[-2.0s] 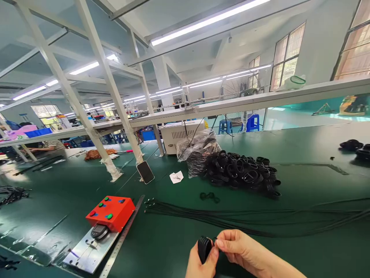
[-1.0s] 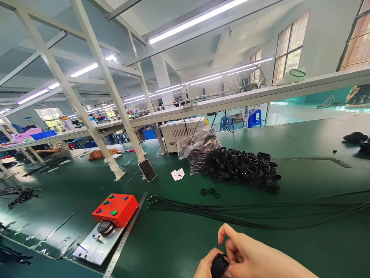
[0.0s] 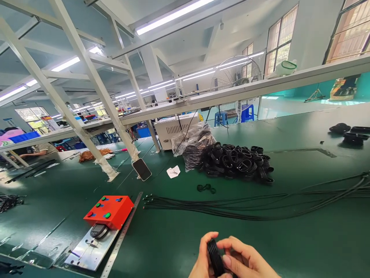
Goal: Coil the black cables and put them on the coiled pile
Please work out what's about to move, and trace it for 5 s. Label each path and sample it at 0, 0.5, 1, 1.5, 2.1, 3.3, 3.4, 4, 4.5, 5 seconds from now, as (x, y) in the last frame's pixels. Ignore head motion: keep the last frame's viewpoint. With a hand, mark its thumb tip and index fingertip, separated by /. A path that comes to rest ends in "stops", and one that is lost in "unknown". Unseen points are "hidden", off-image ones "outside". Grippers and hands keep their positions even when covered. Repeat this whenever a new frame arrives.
black coiled cable: (216, 258) (216, 260) (215, 269) (216, 254) (220, 259) (217, 255) (218, 256) (217, 256) (220, 260) (223, 269)
left hand: (231, 276)/(217, 232) outside/(222, 245) outside/(220, 248) (227, 277)/(207, 227) outside/(218, 235) (228, 275)/(213, 232) (229, 276)/(215, 234) (226, 268)/(216, 235) (221, 268)/(221, 241) (223, 268)/(227, 250)

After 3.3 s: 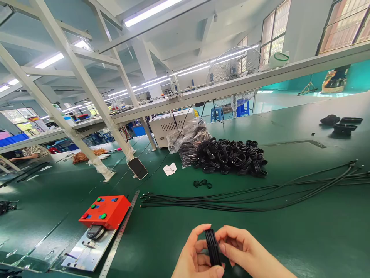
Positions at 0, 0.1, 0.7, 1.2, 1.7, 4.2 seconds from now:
black coiled cable: (213, 249) (213, 250) (212, 250) (215, 253) (218, 262) outside
left hand: (223, 267)/(209, 226) (224, 268)/(210, 229) (221, 260)/(212, 230) (215, 261)/(216, 235) (217, 261)/(222, 243) outside
right hand: (216, 241)/(216, 243) (220, 250)/(221, 252) (224, 250)/(225, 250) outside/(202, 232) (227, 275)/outside outside

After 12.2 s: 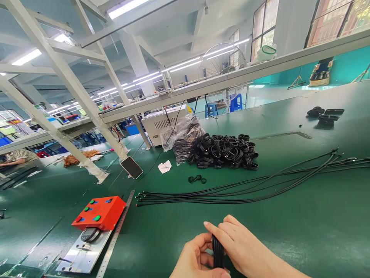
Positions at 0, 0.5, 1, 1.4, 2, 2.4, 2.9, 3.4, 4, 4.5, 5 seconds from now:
black coiled cable: (218, 253) (214, 239) (212, 244) (217, 254) (215, 254) (211, 252) (213, 253) (212, 249) (210, 256) (211, 256) (208, 241)
left hand: outside/(223, 238) (212, 249)/(208, 250) (223, 265)/(202, 223) (233, 271)/(224, 234) outside/(221, 234) (216, 271)/(215, 226) (218, 276)/(218, 239) (230, 276)/(218, 235) outside/(214, 241) outside/(212, 231) (223, 258)/(208, 217)
right hand: (229, 235)/(205, 225) (219, 227)/(211, 230) (219, 241)/(218, 243) (231, 265)/(230, 264) (223, 247)/(232, 252) (223, 248)/(226, 251) (222, 260)/(219, 265) (224, 273)/outside (220, 246)/(227, 259) (220, 243)/(214, 250) (212, 220)/(218, 242)

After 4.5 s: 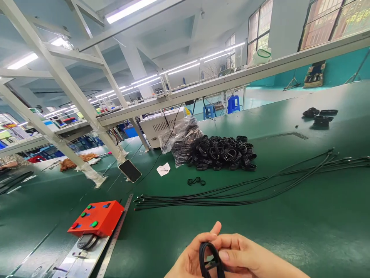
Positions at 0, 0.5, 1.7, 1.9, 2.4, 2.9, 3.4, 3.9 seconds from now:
black coiled cable: (211, 261) (209, 245) (213, 249) (212, 245) (214, 246) (209, 250) (206, 250) (205, 252)
left hand: outside/(212, 234) (224, 262)/(208, 220) (229, 271)/(216, 226) (227, 268)/(218, 228) (228, 268)/(214, 226) (210, 254)/(211, 223) (206, 253)/(207, 231) (200, 266)/(204, 232)
right hand: (221, 247)/(215, 254) (212, 223)/(218, 246) outside/(201, 225) outside/(200, 225) (212, 242)/(224, 248) outside/(198, 223) (214, 241)/(208, 241) (214, 237)/(224, 250)

